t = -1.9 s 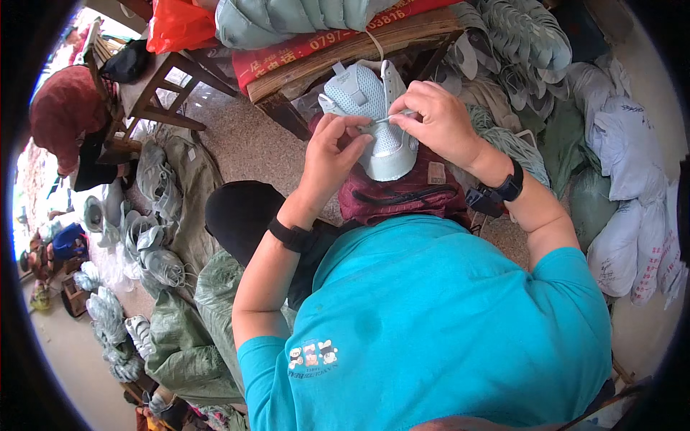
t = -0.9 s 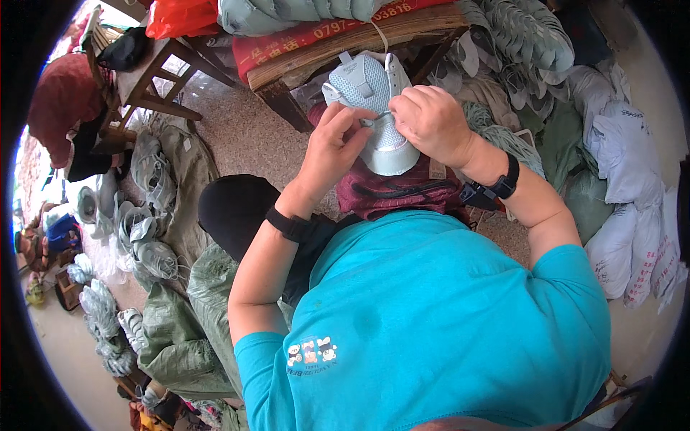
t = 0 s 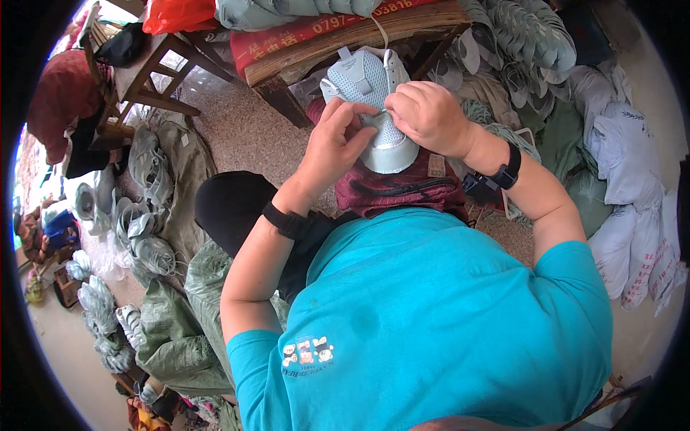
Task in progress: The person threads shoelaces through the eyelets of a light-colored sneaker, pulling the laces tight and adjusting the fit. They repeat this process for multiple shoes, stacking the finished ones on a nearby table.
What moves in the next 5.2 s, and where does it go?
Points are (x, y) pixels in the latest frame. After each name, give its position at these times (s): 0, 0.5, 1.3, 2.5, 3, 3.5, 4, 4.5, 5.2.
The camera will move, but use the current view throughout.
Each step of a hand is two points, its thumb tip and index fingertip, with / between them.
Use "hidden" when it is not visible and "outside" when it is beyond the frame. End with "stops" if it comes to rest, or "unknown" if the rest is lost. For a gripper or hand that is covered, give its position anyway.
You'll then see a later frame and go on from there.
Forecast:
light blue shoelace: (383, 111) (379, 111) (364, 112) (389, 109) (384, 106) (380, 106) (381, 106) (378, 108) (370, 104)
left hand: (371, 133)/(376, 112) (372, 131)/(368, 112) (294, 115)/(293, 110) (357, 124)/(360, 139) (360, 119)/(356, 134) (364, 116)/(353, 127) (365, 116)/(355, 119) (347, 122)/(351, 105) (354, 100)/(352, 101)
right hand: (395, 112)/(393, 103) (391, 105)/(394, 97) (391, 107)/(391, 105) (534, 139)/(529, 136) (405, 103)/(408, 105) (394, 102)/(401, 98) (403, 103)/(390, 85) (404, 104)/(392, 89) (376, 91)/(388, 91)

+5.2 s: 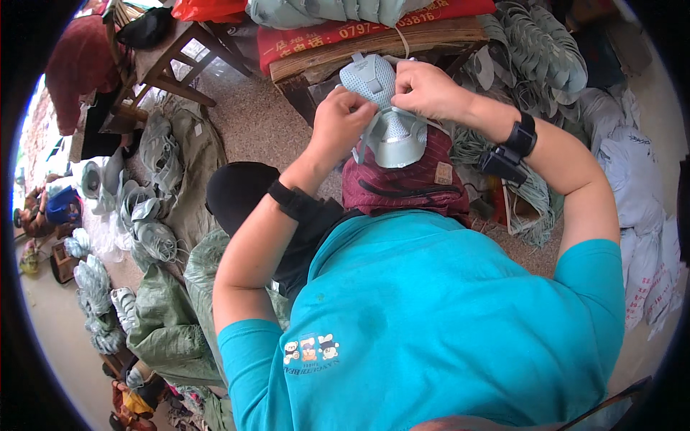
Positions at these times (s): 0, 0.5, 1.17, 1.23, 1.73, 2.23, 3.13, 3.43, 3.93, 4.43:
light blue shoelace: (386, 111) (380, 113) (384, 112) (384, 110) (374, 100) (386, 104) (368, 105) (372, 108) (319, 88) (386, 105)
left hand: (371, 106)/(369, 106) (354, 64)/(367, 73) (355, 50)/(351, 39) (358, 55)/(349, 39) (351, 61)/(353, 39) (386, 164)/(377, 204) (290, 41)/(313, 80) (297, 50)/(316, 87) (232, 58)/(255, 72) (162, 159)/(159, 164)
right hand: (393, 99)/(404, 100) (401, 87)/(417, 91) (378, 49)/(371, 49) (375, 51)/(367, 50) (334, 21)/(324, 15) unknown

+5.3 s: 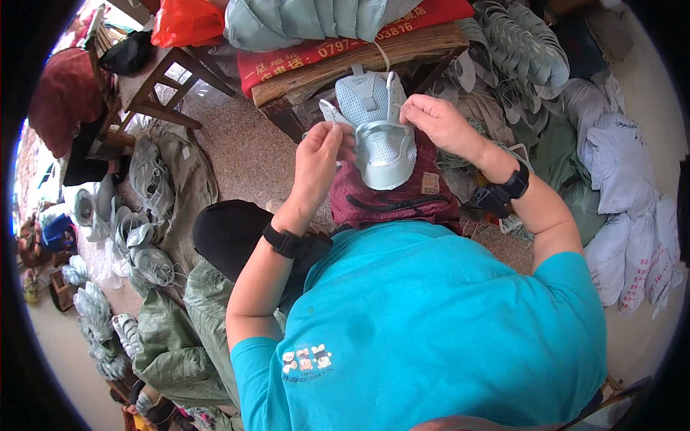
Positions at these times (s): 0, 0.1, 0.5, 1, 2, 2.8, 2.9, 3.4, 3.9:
light blue shoelace: (377, 125) (376, 126) (374, 124) (374, 127) (374, 122) (347, 135) (355, 129) (374, 117) (365, 124)
left hand: (336, 124)/(350, 130) (343, 130)/(354, 138) (345, 133)/(356, 149) (350, 131)/(342, 131) (343, 110)/(340, 123) (354, 107)/(363, 112) (301, 81)/(309, 79) (149, 160)/(151, 166) (315, 131)/(312, 123)
right hand: (404, 109)/(402, 119) (402, 113)/(403, 127) (394, 117)/(401, 114) (399, 118)/(390, 102) (371, 93)/(378, 102) (327, 38)/(316, 74) outside (585, 35)/(584, 30) (399, 115)/(393, 110)

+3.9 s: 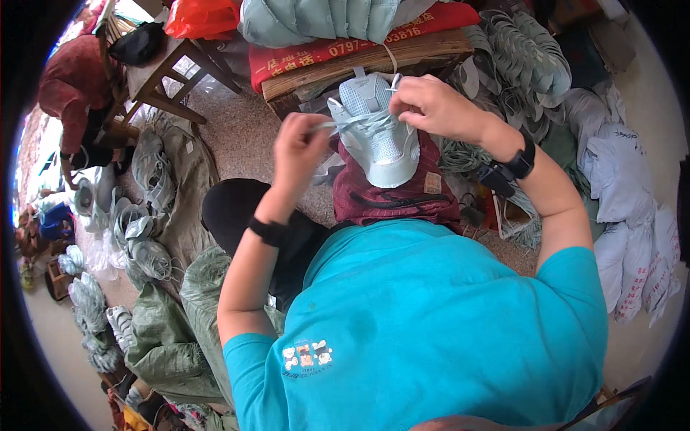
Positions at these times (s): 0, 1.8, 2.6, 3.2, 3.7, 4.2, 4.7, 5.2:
left hand: (323, 127)/(320, 120) (139, 169)/(146, 167) (355, 137)/(356, 128) (352, 141)/(350, 129) (346, 134)/(340, 127) (355, 134)/(349, 128) (359, 134)/(352, 139) (324, 131)/(323, 132)
right hand: (406, 115)/(400, 110) (566, 52)/(568, 45) (398, 120)/(392, 112) (407, 119)/(399, 110) (396, 114)/(392, 106) (386, 108)/(387, 101) (410, 93)/(403, 89) (403, 121)/(400, 114)

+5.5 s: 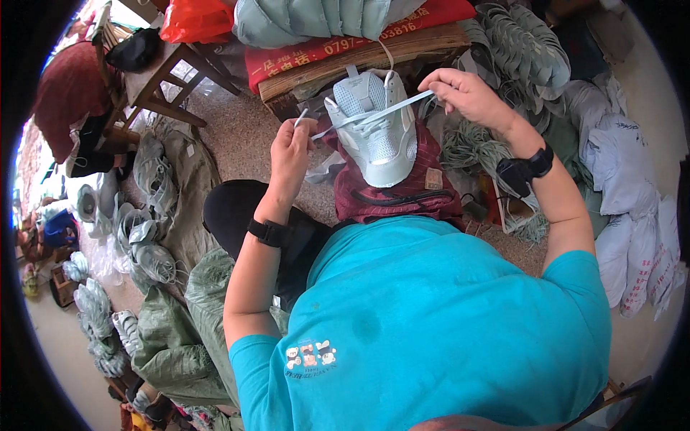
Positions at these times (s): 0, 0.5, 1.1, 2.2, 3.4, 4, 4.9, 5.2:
left hand: (307, 121)/(315, 125) (336, 124)/(344, 133) (344, 130)/(352, 147) (347, 121)/(337, 122) (343, 112)/(339, 112) (354, 113)/(345, 110) (360, 111)/(356, 106) (355, 113)/(354, 102)
right hand: (432, 88)/(421, 86) (410, 93)/(403, 99) (398, 102)/(404, 99) (394, 105)/(402, 99) (380, 93)/(379, 88) (366, 102)/(361, 91) (278, 38)/(276, 32) (389, 108)/(389, 97)

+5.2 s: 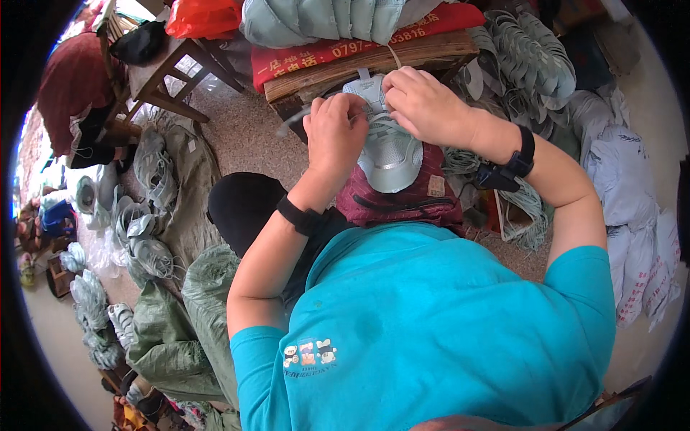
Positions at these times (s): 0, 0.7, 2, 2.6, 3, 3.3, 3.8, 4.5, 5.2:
left hand: (359, 117)/(359, 106) (348, 128)/(341, 119) (360, 112)/(360, 100) (320, 134)/(324, 125) (320, 122)/(320, 116) (254, 133)/(253, 128) (266, 138)/(265, 137) (199, 144)/(192, 135) (339, 114)/(344, 118)
right hand: (395, 114)/(395, 103) (423, 72)/(425, 69) (392, 122)/(397, 110) (418, 97)/(417, 94) (392, 109)/(395, 103) (413, 100)/(417, 94) (429, 91)/(428, 86) (507, 80)/(503, 70) (403, 101)/(403, 92)

